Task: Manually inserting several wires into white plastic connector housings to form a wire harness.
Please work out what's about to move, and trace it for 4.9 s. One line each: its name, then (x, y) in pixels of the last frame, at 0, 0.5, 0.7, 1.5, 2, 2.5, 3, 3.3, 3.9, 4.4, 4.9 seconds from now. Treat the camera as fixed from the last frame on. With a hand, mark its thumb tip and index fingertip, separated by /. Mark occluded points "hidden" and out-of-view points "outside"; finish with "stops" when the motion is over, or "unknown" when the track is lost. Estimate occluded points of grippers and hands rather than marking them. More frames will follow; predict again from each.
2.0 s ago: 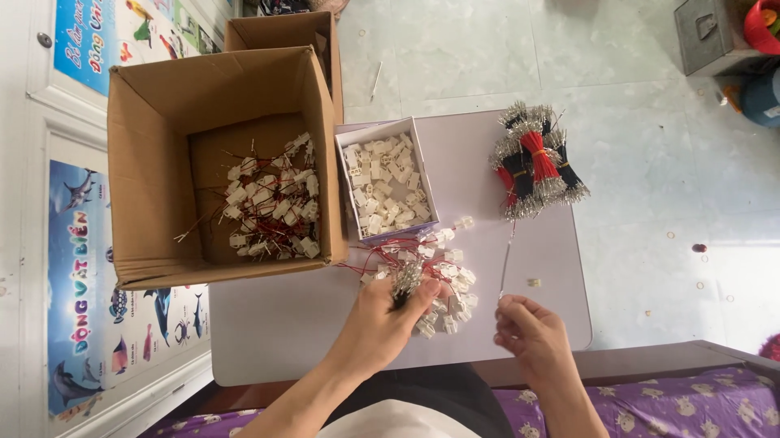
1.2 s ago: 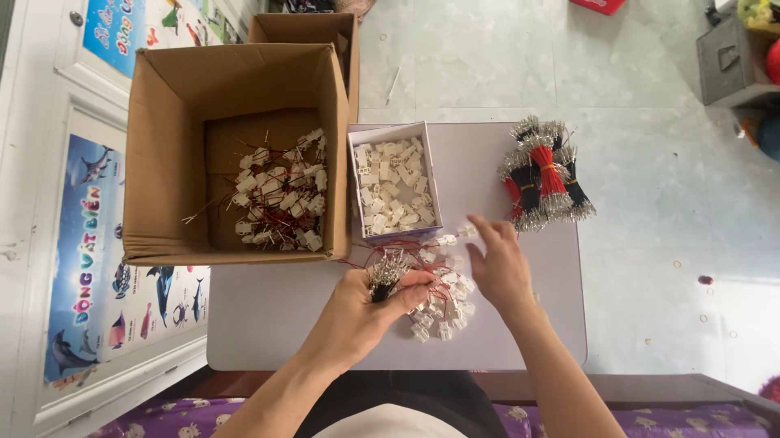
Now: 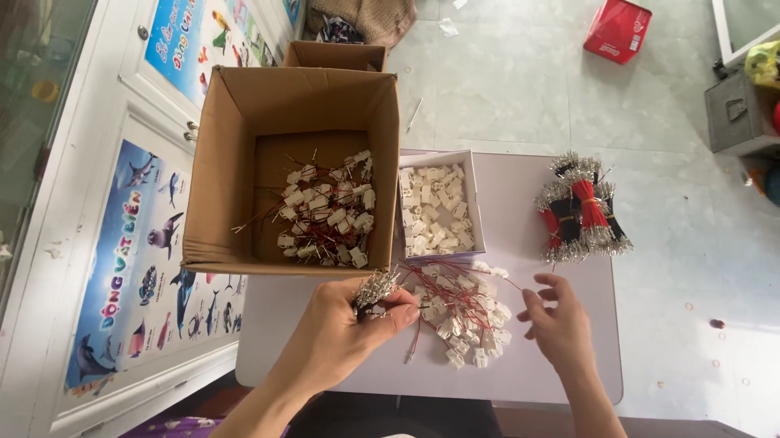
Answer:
bundle of black wires: (372, 296) (434, 327) (423, 330) (406, 322) (402, 306) (389, 302) (402, 294) (392, 291) (389, 320) (371, 316) (364, 314)
white connector with red wire: (500, 273) (515, 323) (510, 327) (487, 326) (470, 318) (463, 314) (463, 309) (452, 306) (435, 309) (420, 307) (413, 303)
left hand: (410, 312)/(412, 313) (466, 338)/(455, 328) (453, 339)/(441, 324) (431, 336)/(415, 329) (436, 326)/(422, 332) (418, 315)/(412, 325) (427, 317)/(421, 325) (420, 309)/(417, 316) (419, 318)/(410, 320) (401, 314)/(392, 307) (397, 313)/(390, 307)
right hand: (527, 292)/(534, 286) (522, 334)/(529, 296) (511, 343)/(523, 301) (496, 339)/(490, 305) (477, 330)/(470, 295) (466, 327)/(463, 297) (467, 322)/(462, 287) (456, 319)/(451, 289) (449, 311)/(441, 297) (433, 308)/(420, 290) (427, 303)/(413, 288)

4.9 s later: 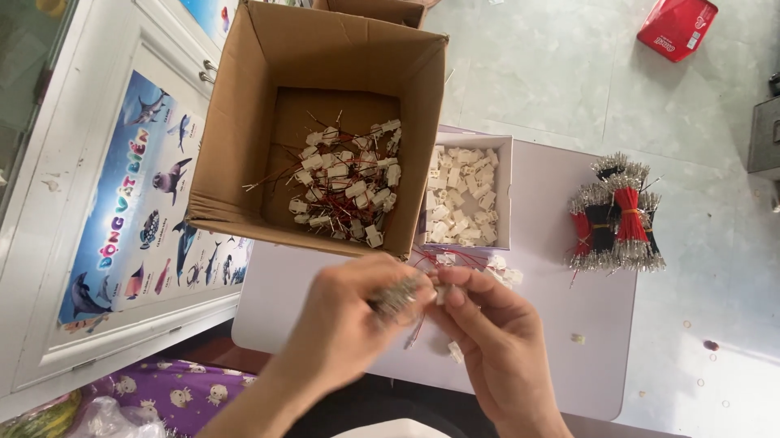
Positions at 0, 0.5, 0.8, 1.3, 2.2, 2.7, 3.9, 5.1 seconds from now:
bundle of black wires: (392, 298) (306, 243) (427, 368) (437, 297) (460, 290) (470, 303) (450, 291) (286, 166)
white connector with red wire: hidden hidden (508, 265) (514, 277) (532, 321) (530, 321) (484, 315) hidden
left hand: (430, 303)/(422, 295) (317, 234)/(333, 283) (450, 372)/(449, 406) (473, 321)/(461, 333) (496, 317)/(471, 333) (489, 322)/(469, 312) (468, 318)/(455, 317) (301, 167)/(335, 165)
right hand: (458, 295)/(444, 277) (531, 227)/(523, 218) (499, 268)/(507, 255) (502, 272)/(514, 265) (552, 315)/(523, 306) (552, 313)/(519, 306) (504, 305)/(469, 300) (524, 278)/(528, 270)

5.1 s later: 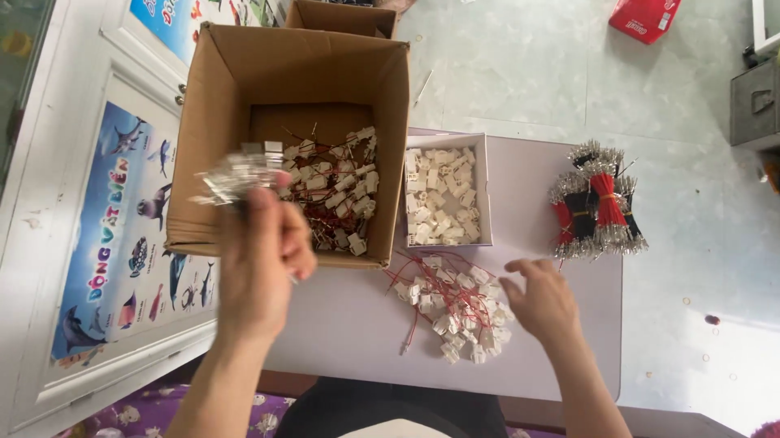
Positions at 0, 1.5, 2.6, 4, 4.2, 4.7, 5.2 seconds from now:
bundle of black wires: (244, 195) (421, 279) (200, 204) (326, 220) (343, 225) (372, 236) (381, 238)
white connector with red wire: hidden (475, 309) (295, 243) hidden hidden hidden hidden
white connector with red wire: hidden hidden hidden (513, 349) (521, 311) (448, 256) (444, 256)
left hand: (258, 194)/(294, 188) (442, 314)/(426, 326) (220, 185)/(257, 190) (364, 226)/(369, 234) (379, 238)/(384, 237) (398, 250)/(395, 262) (400, 249)/(394, 267)
right hand: (504, 277)/(508, 269) (476, 313)/(457, 294) (466, 243)/(469, 235) (502, 340)/(515, 336) (508, 307)/(518, 302) (466, 262)/(451, 241) (460, 260)/(446, 240)

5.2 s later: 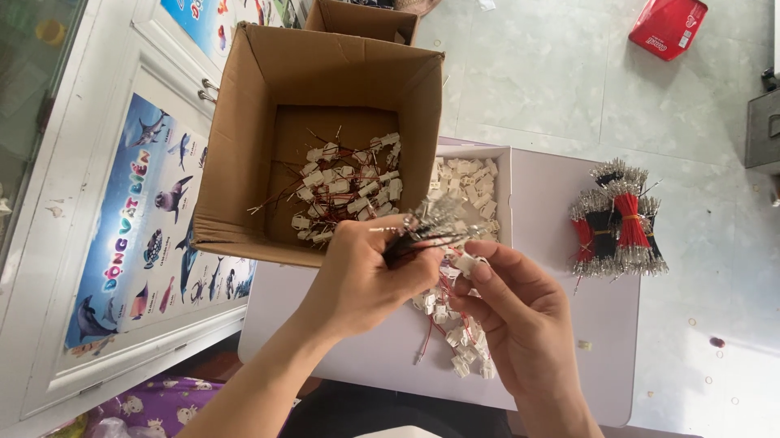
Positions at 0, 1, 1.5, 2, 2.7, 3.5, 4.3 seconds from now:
bundle of black wires: (412, 242) (397, 239) (393, 237) (400, 242) (322, 187) (368, 225) (449, 283)
white connector with red wire: (470, 264) (454, 261) (448, 263) (443, 261) (429, 212) hidden hidden
left hand: (431, 256)/(423, 273) (418, 254)/(401, 277) (417, 251)/(400, 271) (423, 258)/(421, 268) (336, 184)/(358, 215) (366, 241)/(374, 258) (487, 318)/(486, 315)
right hand: (487, 269)/(473, 248) (465, 268)/(455, 244) (463, 266)/(451, 246) (460, 266)/(450, 243) (434, 211)/(437, 202) (539, 278)/(529, 267) (539, 330)/(519, 317)

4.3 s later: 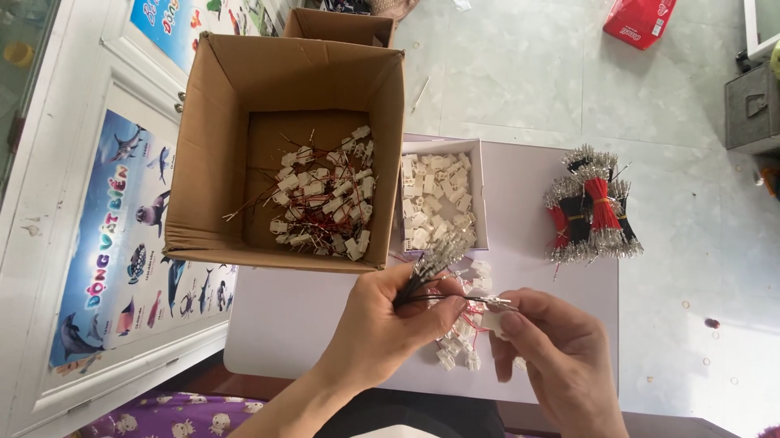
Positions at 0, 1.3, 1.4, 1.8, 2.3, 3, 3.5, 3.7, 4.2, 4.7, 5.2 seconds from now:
bundle of black wires: (420, 275) (405, 268) (403, 267) (398, 263) (405, 269) (206, 199) (357, 236) (386, 254) (409, 278) stops
white connector with red wire: (496, 321) (473, 300) (476, 301) (479, 298) (465, 297) (410, 224) hidden hidden hidden hidden hidden
white connector with red wire: hidden hidden hidden hidden hidden hidden hidden (486, 277) (483, 290) (476, 292) (481, 288)
left hand: (458, 306)/(459, 303) (437, 291)/(431, 302) (435, 288)/(427, 305) (428, 280)/(424, 296) (431, 283)/(427, 298) (236, 188)/(269, 210) (385, 251)/(388, 272) (421, 273)/(418, 284) (445, 295)/(441, 297) (440, 296)/(436, 303) (442, 303)/(432, 313)
right hand: (513, 316)/(494, 305) (491, 297)/(474, 283) (494, 296)/(475, 285) (503, 294)/(484, 284) (486, 293)/(471, 280) (424, 213)/(414, 207) (490, 265)/(498, 253) (479, 278)/(489, 266) (485, 296)/(476, 284) (494, 288)/(468, 278) (502, 283)/(477, 272)

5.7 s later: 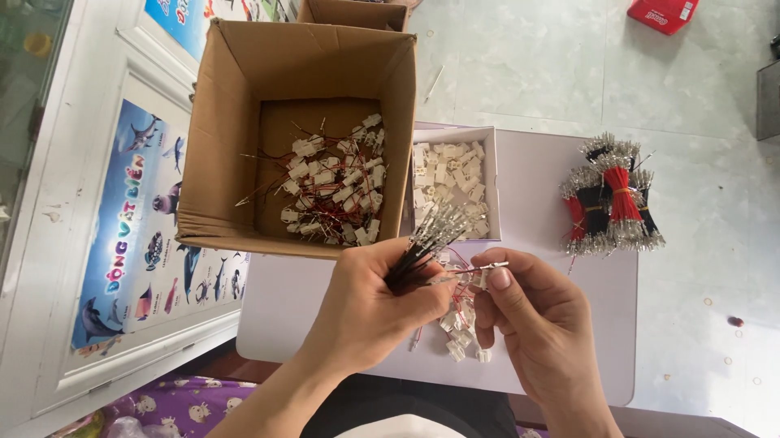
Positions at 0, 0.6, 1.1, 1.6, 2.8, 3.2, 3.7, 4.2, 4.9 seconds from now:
bundle of black wires: (417, 255) (418, 273) (403, 247) (414, 256) (184, 212) (280, 226) (419, 275) (432, 275) (451, 271)
white connector with red wire: (483, 279) (462, 280) (462, 275) (459, 271) (425, 221) hidden hidden hidden hidden
white connector with red wire: hidden hidden hidden hidden hidden hidden (525, 314) (525, 264) (521, 287)
left hand: (447, 286)/(432, 297) (447, 281)/(428, 295) (435, 273)/(433, 277) (440, 274)/(438, 280) (189, 194)/(217, 201) (321, 229)/(330, 230) (449, 303)/(451, 309) (462, 302)/(462, 312) (477, 298)/(465, 312)
right hand: (501, 274)/(479, 260) (483, 274)/(462, 265) (475, 275)/(463, 258) (465, 274)/(452, 261) (431, 214)/(423, 210) (530, 293)/(531, 284) (540, 321)/(541, 314) (519, 268)/(535, 259) (543, 282)/(527, 265)

